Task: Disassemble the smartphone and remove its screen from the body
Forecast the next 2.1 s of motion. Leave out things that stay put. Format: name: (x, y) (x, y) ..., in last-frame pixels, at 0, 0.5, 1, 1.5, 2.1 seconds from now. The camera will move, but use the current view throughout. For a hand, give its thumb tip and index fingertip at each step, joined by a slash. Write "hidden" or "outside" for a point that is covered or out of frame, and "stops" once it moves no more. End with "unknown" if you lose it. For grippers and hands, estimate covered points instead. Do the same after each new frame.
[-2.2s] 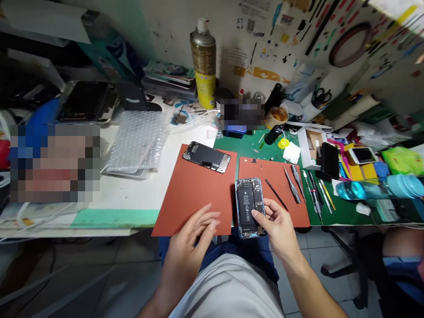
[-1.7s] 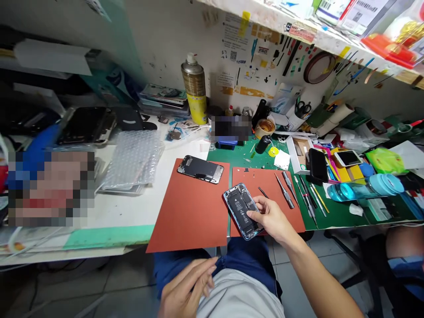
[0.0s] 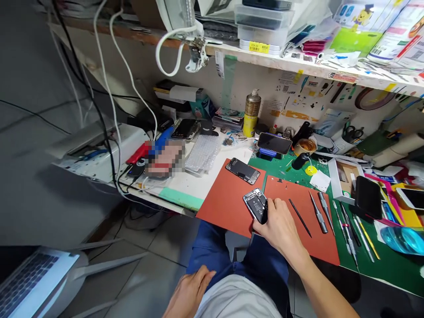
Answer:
opened blue smartphone body: (257, 206) (224, 191) stops
white desk drawer: hidden hidden hidden (255, 238) (239, 264)
left hand: (210, 271)/(209, 284) (217, 250)/(225, 248) (228, 232)/(231, 224) (223, 237)/(228, 226) (207, 263)/(215, 252)
right hand: (261, 217)/(265, 208) (229, 200)/(226, 183) (260, 251)/(258, 241) (273, 251)/(272, 243) (264, 306)/(257, 294)

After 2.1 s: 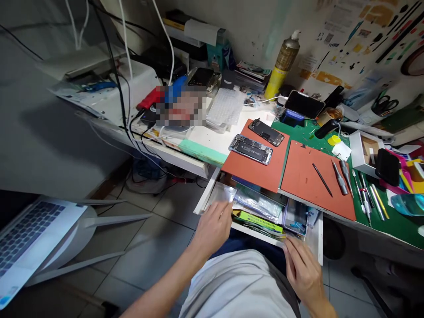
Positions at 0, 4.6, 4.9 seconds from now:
left hand: (229, 212)/(235, 204) (241, 185)/(237, 177) (238, 182)/(235, 176)
right hand: (283, 248)/(279, 237) (233, 176)/(231, 171) (238, 192)/(230, 183)

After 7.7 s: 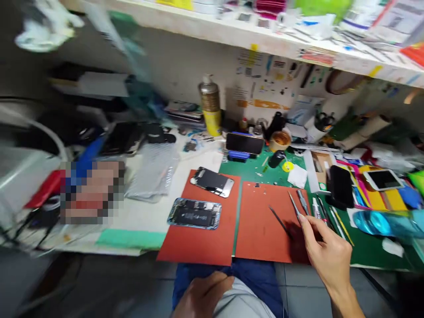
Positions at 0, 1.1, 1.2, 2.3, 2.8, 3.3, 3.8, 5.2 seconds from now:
opened blue smartphone body: (195, 214) (195, 216) (196, 214) (201, 183) (201, 183) (199, 182) (209, 226) (243, 278)
detached smartphone screen: (213, 182) (205, 178) (215, 176) (233, 234) (227, 229) (234, 232) stops
right hand: (302, 221)/(301, 222) (220, 195)/(209, 163) (230, 197)/(220, 163) (244, 254)/(241, 222) (232, 242)/(233, 213) (204, 191)/(199, 170) (214, 246)/(224, 218) (262, 272)/(249, 282)

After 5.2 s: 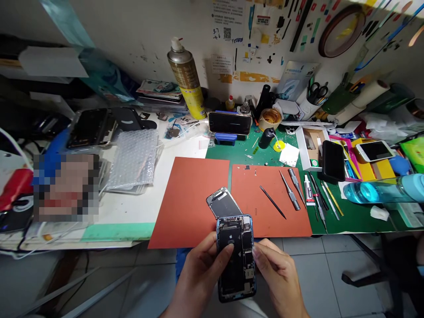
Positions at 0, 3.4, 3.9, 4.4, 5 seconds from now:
opened blue smartphone body: (235, 257) hidden (201, 253) (197, 285) (200, 296)
yellow cleaning brush: hidden hidden hidden (277, 212) (256, 233)
right hand: (253, 250)/(242, 260) (339, 153)/(349, 150) unknown

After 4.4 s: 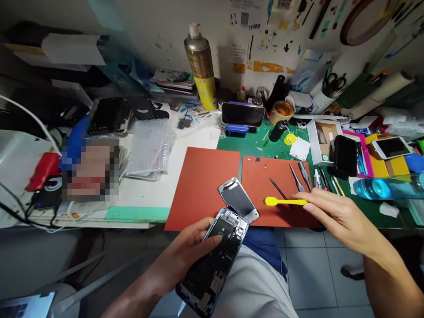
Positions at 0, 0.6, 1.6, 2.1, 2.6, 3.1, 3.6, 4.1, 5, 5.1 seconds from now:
opened blue smartphone body: (213, 262) (218, 271) (220, 274) (218, 275) (226, 256) (241, 248) (243, 246) stops
yellow cleaning brush: (289, 201) (268, 220) (288, 220) (283, 221) (301, 202) (277, 224) (280, 223) (268, 218) (264, 224) (261, 222)
left hand: (226, 235)/(230, 230) (238, 244)/(235, 248) (241, 250)/(236, 257) (238, 251)/(233, 259) (238, 237)/(234, 239) (251, 234)/(243, 234) (255, 231)/(244, 231) (252, 229)/(241, 234) stops
right hand: (307, 206)/(291, 196) (288, 213)/(275, 211) (311, 217)/(293, 213) (309, 220)/(291, 218) (309, 220)/(301, 221) (262, 233)/(259, 254) (264, 231)/(260, 252) (281, 236)/(267, 227) (273, 241)/(263, 237) (274, 242)/(264, 235)

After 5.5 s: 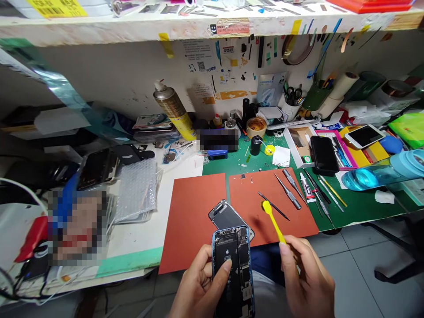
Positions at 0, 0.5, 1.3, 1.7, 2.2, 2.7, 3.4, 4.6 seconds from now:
yellow cleaning brush: (276, 225) (276, 244) (265, 243) (260, 249) (253, 258) (250, 290) (273, 249) (273, 248)
left hand: (236, 256)/(230, 262) (238, 259)/(234, 257) (237, 260)/(235, 258) (236, 261)/(233, 262) (238, 262)/(234, 261) (237, 262)/(234, 263) (238, 262)/(237, 256) (243, 258)/(238, 260)
right hand: (282, 252)/(275, 245) (257, 261)/(251, 272) (271, 263)/(258, 252) (284, 266)/(267, 252) (282, 270)/(266, 257) (280, 289)/(266, 283) (257, 266)/(251, 277) (256, 262)/(251, 279)

